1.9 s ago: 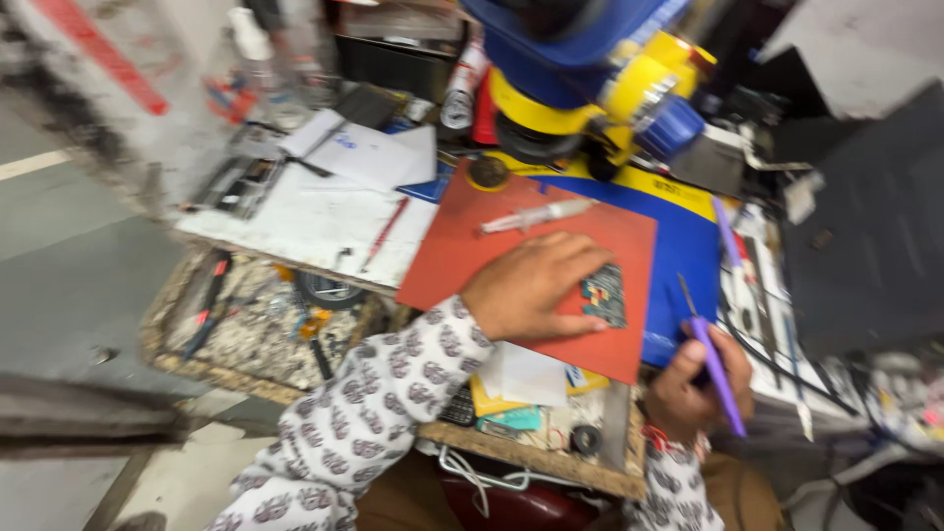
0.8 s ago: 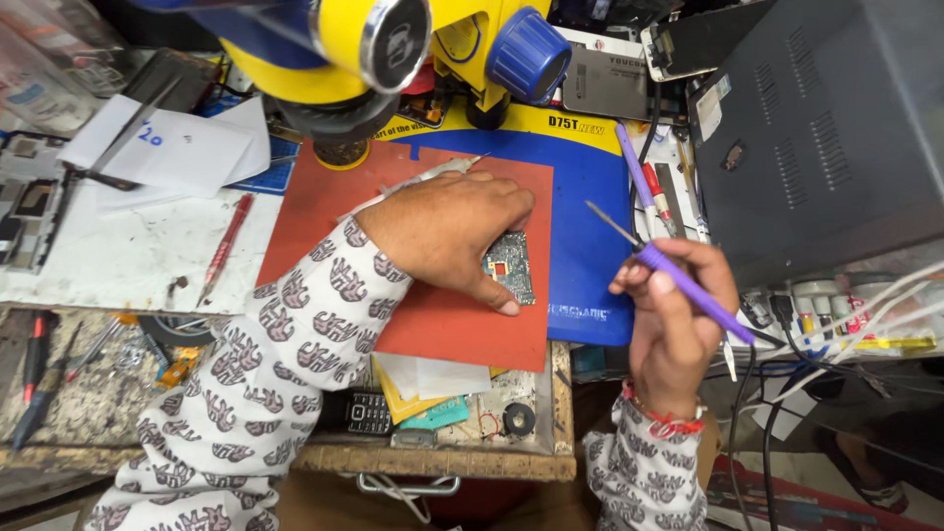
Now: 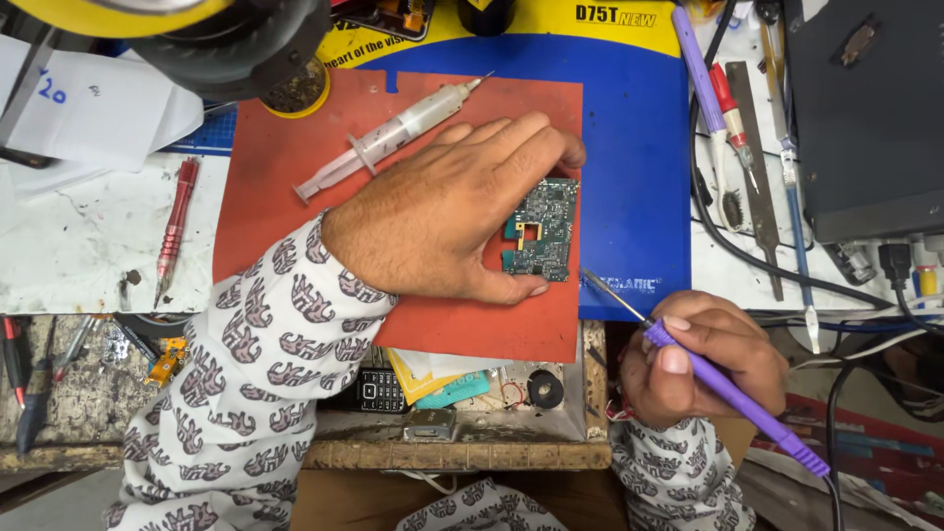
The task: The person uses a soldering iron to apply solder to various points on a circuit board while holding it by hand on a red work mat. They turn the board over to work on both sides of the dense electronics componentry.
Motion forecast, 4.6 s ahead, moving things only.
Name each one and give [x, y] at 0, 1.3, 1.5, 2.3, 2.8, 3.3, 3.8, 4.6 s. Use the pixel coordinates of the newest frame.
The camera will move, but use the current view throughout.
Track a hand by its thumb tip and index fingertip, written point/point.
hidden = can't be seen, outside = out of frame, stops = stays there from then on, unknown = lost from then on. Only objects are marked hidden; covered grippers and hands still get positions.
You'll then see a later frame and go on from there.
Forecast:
purple soldering iron: [708, 375] [717, 378] [723, 379] [721, 350] [715, 327] [706, 326] [731, 314] [719, 287]
green circuit board: [543, 230] [553, 247] [554, 247] [551, 248] [553, 251] [554, 254] [553, 243] [551, 240]
left hand: [533, 289]/[568, 167] [531, 296]/[581, 197] [529, 299]/[566, 201] [544, 312]/[565, 195] [564, 324]/[604, 162] [562, 321]/[606, 166] [550, 306]/[617, 158] [548, 304]/[613, 158]
right hand: [678, 331]/[685, 322] [684, 342]/[699, 337] [686, 352]/[701, 339] [718, 337]/[724, 315] [716, 333]/[734, 290] [700, 325]/[718, 283] [696, 302]/[709, 283] [707, 272]/[713, 246]

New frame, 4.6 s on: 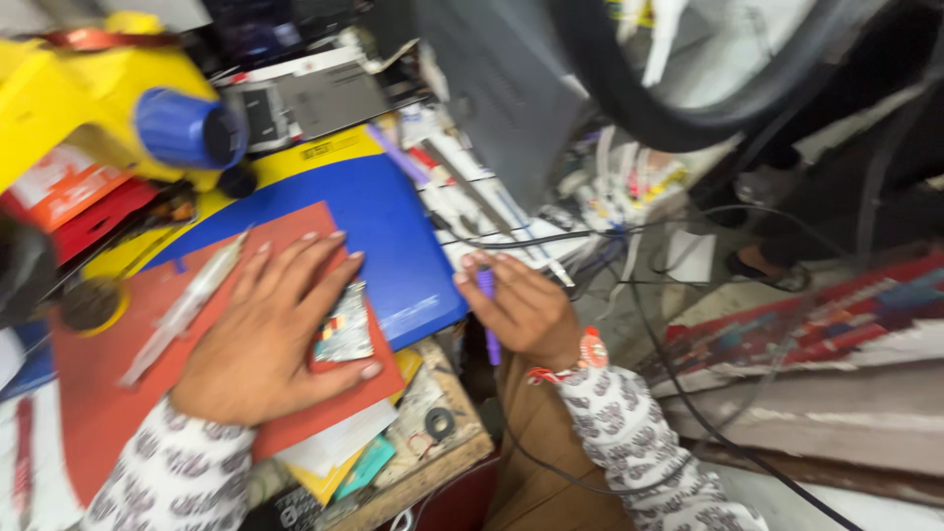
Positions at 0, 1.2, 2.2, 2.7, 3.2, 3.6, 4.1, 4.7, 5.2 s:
purple soldering iron: [487, 292] [507, 298] [491, 315] [404, 279] [450, 290] [453, 320] [490, 328] [497, 336] [496, 336]
green circuit board: [344, 327] [333, 361] [316, 363] [302, 356] [339, 341] stops
left hand: [372, 373]/[352, 254] [371, 398]/[326, 299] [358, 403]/[309, 301] [351, 395]/[284, 290] [354, 375]/[322, 305] [351, 377]/[310, 297] [357, 380]/[320, 304] stops
right hand: [477, 287]/[459, 270] [495, 300]/[475, 275] [482, 331]/[459, 300] [420, 307]/[409, 238] [438, 295]/[432, 277] [436, 325]/[443, 308] [476, 330]/[481, 313] [477, 334]/[481, 321] [474, 334]/[480, 321]

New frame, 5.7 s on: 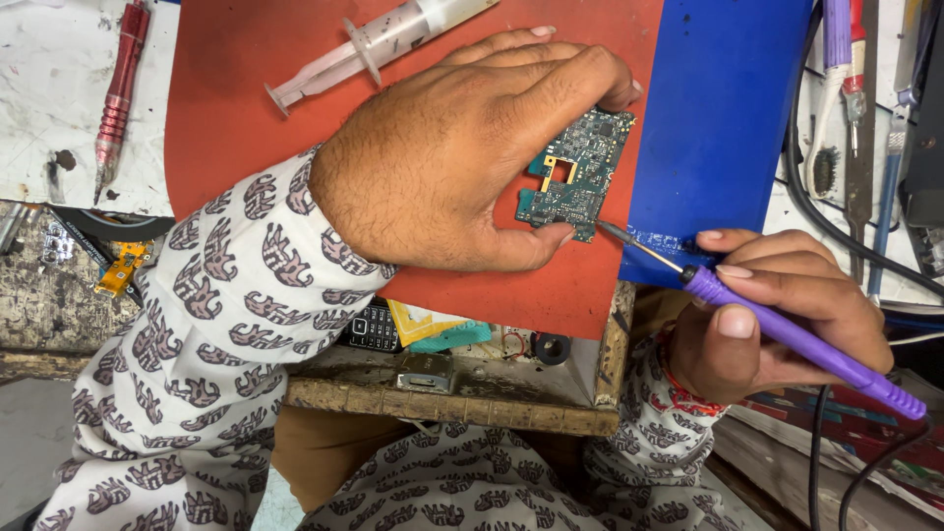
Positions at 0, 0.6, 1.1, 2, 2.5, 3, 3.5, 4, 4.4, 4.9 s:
purple soldering iron: [764, 317] [765, 319] [766, 320] [780, 327] stops
left hand: [561, 234]/[624, 102] [564, 233]/[629, 101] [563, 235]/[632, 100] [570, 237]/[639, 98] stops

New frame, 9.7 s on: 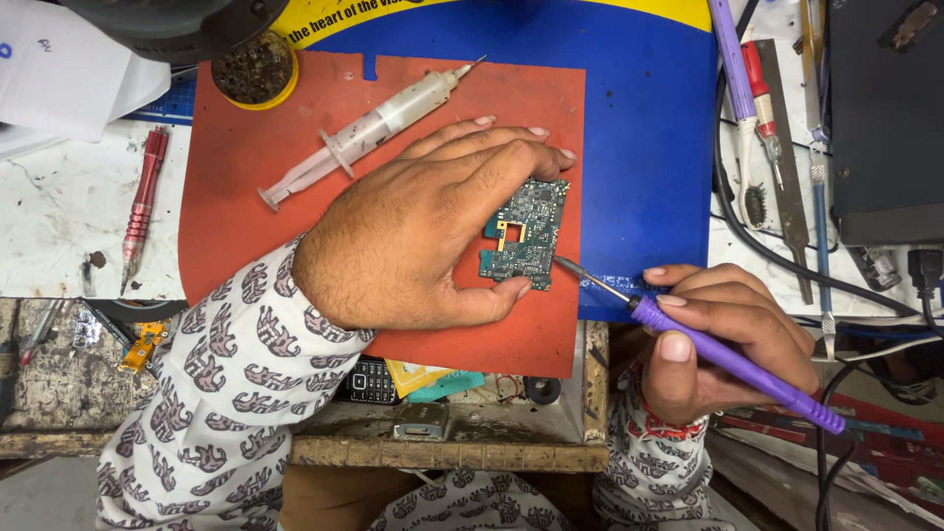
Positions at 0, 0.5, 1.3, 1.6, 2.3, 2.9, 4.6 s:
purple soldering iron: [701, 344] [703, 343] [729, 338] [693, 331] [733, 300] [713, 297] [707, 297]
right hand: [675, 311]/[683, 297] [677, 311]/[686, 295] [722, 323]/[735, 300] [693, 323]/[704, 295] [710, 306]/[726, 281] [691, 289]/[695, 272] [685, 291]/[696, 277]

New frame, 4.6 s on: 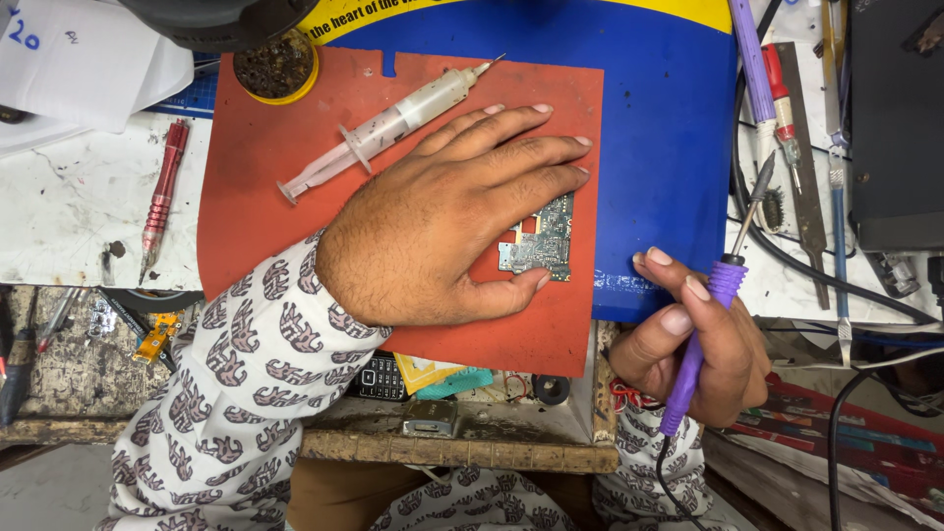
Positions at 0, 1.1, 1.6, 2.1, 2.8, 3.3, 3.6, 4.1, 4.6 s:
purple soldering iron: [717, 299] [715, 297] [712, 302] [723, 301] [752, 251] [774, 246] [730, 346] [733, 349] [763, 337]
right hand: [694, 293]/[706, 279] [692, 291]/[704, 277] [690, 284]/[703, 272] [698, 297]/[715, 280] [798, 230]/[758, 214] [727, 243]/[765, 220] [719, 340]/[764, 304] [706, 335]/[744, 302] [749, 335]/[757, 299]

